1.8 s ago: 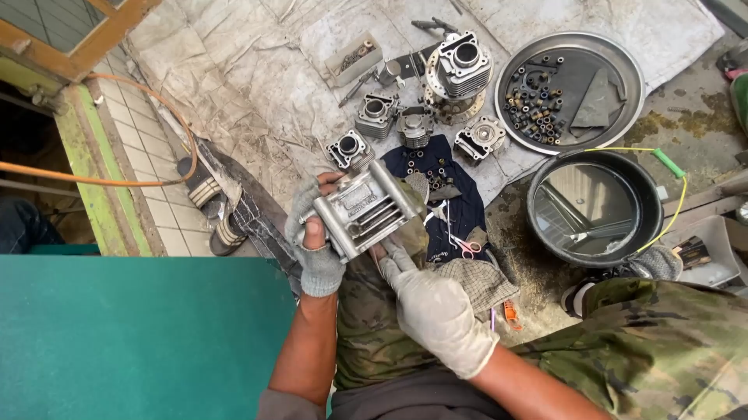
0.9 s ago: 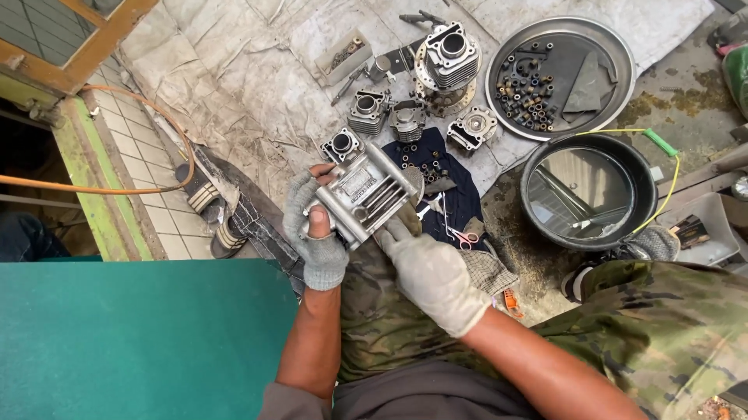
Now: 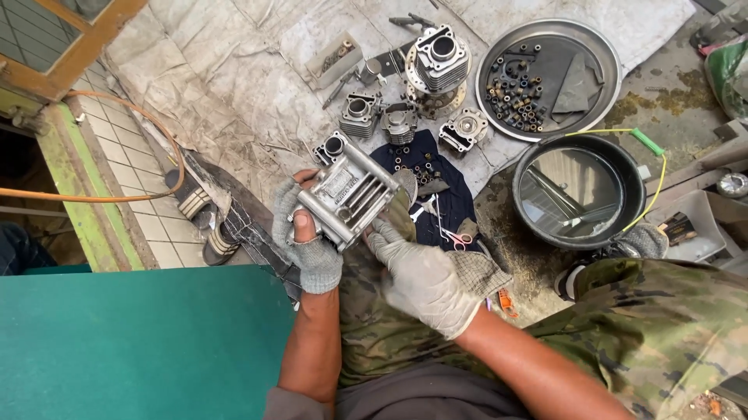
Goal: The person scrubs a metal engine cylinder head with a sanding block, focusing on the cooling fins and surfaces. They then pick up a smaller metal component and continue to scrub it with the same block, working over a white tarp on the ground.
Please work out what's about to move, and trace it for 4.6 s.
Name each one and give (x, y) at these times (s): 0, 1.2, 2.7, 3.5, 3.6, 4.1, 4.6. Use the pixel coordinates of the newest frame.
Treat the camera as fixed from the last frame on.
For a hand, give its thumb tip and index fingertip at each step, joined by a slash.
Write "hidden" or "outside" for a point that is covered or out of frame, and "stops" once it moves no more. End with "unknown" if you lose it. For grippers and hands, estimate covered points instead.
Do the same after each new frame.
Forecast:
finned metal engine cylinder block: (349, 197) (355, 205) (354, 212) (346, 212) (338, 203) (339, 189) (347, 186)
folded gray and red sandpaper: (370, 237) (372, 242) (373, 248) (365, 243) (362, 239) (364, 236) (389, 198)
left hand: (301, 211)/(320, 170) (301, 211)/(318, 174) (303, 225)/(320, 183) (302, 225)/(304, 188) (285, 214)/(298, 186) (278, 189)/(295, 169) (302, 199)/(310, 180)
right hand: (389, 268)/(370, 235) (400, 266)/(371, 245) (369, 283)/(348, 227) (360, 265)/(364, 249) (397, 265)/(364, 243) (386, 258)/(357, 247) (400, 226)/(376, 180)

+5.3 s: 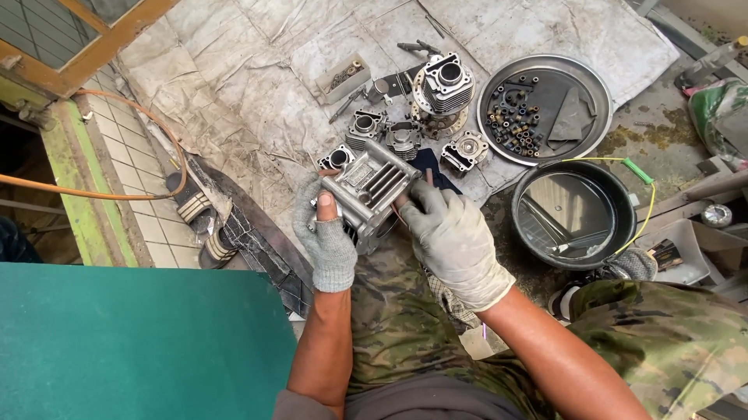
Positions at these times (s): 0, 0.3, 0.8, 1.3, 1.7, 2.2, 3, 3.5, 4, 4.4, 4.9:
finned metal engine cylinder block: (369, 192) (368, 192) (368, 193) (373, 197) (374, 197) (375, 202) (383, 206) (364, 204) (323, 222) (306, 227) (384, 232)
folded gray and red sandpaper: (415, 191) (411, 196) (416, 206) (419, 203) (426, 214) (422, 220) (438, 242) (462, 253) (469, 263) (467, 261) (512, 205)
left hand: (329, 194)/(341, 177) (327, 187)/(334, 175) (325, 207)/(335, 193) (335, 196)/(348, 177) (328, 195)/(343, 177) (346, 205)/(353, 186) (339, 209)/(354, 187) (319, 202)/(338, 184) (261, 239)/(281, 203) (263, 239)/(281, 207) (333, 225)/(352, 207)
right hand: (413, 210)/(400, 201) (415, 220)/(395, 200) (407, 251)/(397, 205) (389, 242)/(377, 212) (408, 241)/(394, 220) (406, 243)/(390, 220) (429, 268)/(413, 233) (462, 260)/(461, 254) (461, 265)/(464, 270) (466, 269)/(470, 252) (518, 206)/(510, 195)

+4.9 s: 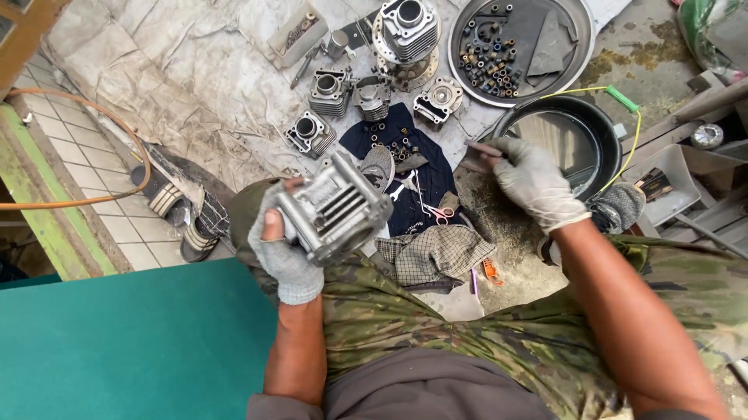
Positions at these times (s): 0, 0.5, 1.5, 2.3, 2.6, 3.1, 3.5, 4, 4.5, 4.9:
finned metal engine cylinder block: (333, 210) (403, 216) (324, 184) (435, 210) (433, 217) (434, 231) (418, 222) (430, 212) stops
folded gray and red sandpaper: (479, 157) (505, 159) (490, 183) (565, 166) (580, 161) (588, 166) (576, 171) (531, 170) (513, 133) (509, 126)
left hand: (271, 211)/(293, 187) (344, 195)/(366, 182) (256, 178)/(272, 154) (414, 186)/(420, 201) (410, 194)/(416, 202) (417, 201)/(415, 219) (411, 196)/(404, 210) (529, 163)/(528, 138) (505, 113)/(501, 107) (510, 108)/(505, 100)
right hand: (485, 157)/(476, 146) (513, 164)/(501, 147) (495, 184)/(480, 163) (574, 166)/(561, 145) (589, 161)/(584, 138) (597, 167)/(591, 144) (586, 173)/(573, 152) (521, 165)/(515, 153) (506, 125)/(506, 106) (502, 118)/(503, 105)

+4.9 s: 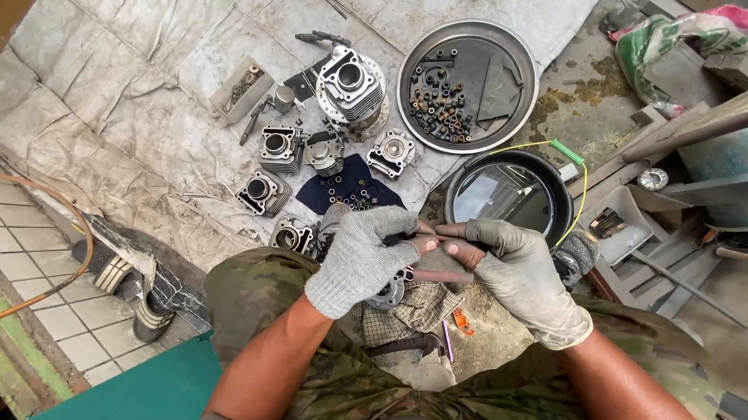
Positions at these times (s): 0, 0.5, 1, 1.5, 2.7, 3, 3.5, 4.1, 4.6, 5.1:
folded gray and red sandpaper: (442, 258) (428, 261) (426, 256) (425, 252) (420, 246) (420, 244) (416, 242) stops
left hand: (439, 244)/(436, 227) (424, 241)/(421, 222) (420, 241)/(415, 223) (416, 239)/(415, 222) (423, 245)/(419, 228) (419, 245)/(418, 227) (417, 243)/(415, 222) (422, 249)/(415, 225) (410, 245)/(406, 226) (409, 249)/(399, 210)
right hand: (434, 248)/(434, 232) (433, 245)/(435, 230) (436, 240)/(436, 226) (435, 239)/(435, 225) (431, 241)/(432, 227) (432, 241)/(434, 225) (429, 245)/(431, 229) (428, 245)/(432, 230) (417, 250)/(416, 230) (432, 245)/(436, 230)

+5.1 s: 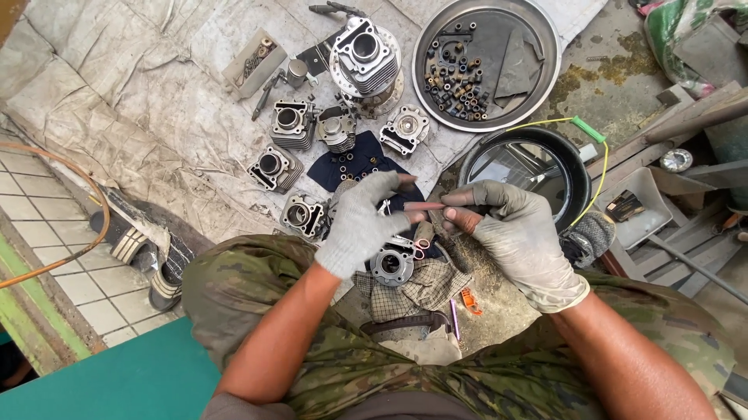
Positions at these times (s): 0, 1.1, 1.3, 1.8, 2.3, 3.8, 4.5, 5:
finned metal engine cylinder block: (392, 264) (397, 262) (400, 264) (367, 172) (256, 264) (226, 360) (202, 352) (176, 369)
folded gray and red sandpaper: (425, 207) (462, 188) (472, 186) (490, 185) (456, 211) (300, 285) (297, 278) (289, 279)
left hand: (422, 219)/(413, 179) (388, 255)/(391, 237) (388, 257)/(389, 239) (352, 174)/(331, 149) (259, 245)/(205, 228) (288, 296)/(256, 226) (272, 287)/(241, 221) (261, 295)/(228, 228)
right hand: (446, 212)/(451, 197) (479, 196)/(482, 188) (492, 191)/(496, 184) (509, 191)/(518, 183) (476, 222)/(476, 214) (326, 313)/(303, 293) (329, 311)/(302, 290) (313, 299)/(288, 285)

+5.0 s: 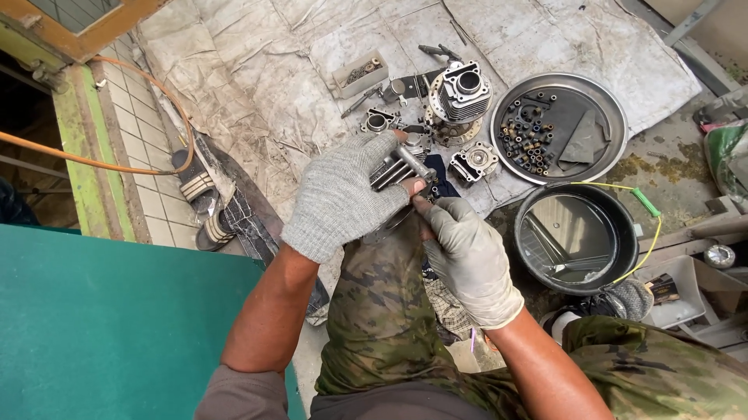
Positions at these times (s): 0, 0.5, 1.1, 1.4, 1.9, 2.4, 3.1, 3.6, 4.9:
right hand: (427, 223)/(415, 202) (431, 226)/(417, 206) (443, 230)/(436, 213) (429, 221)/(423, 207) (425, 202)/(427, 193) (423, 211)/(420, 210) (430, 233)/(420, 211) (422, 220)/(416, 206) (423, 226)/(415, 205)

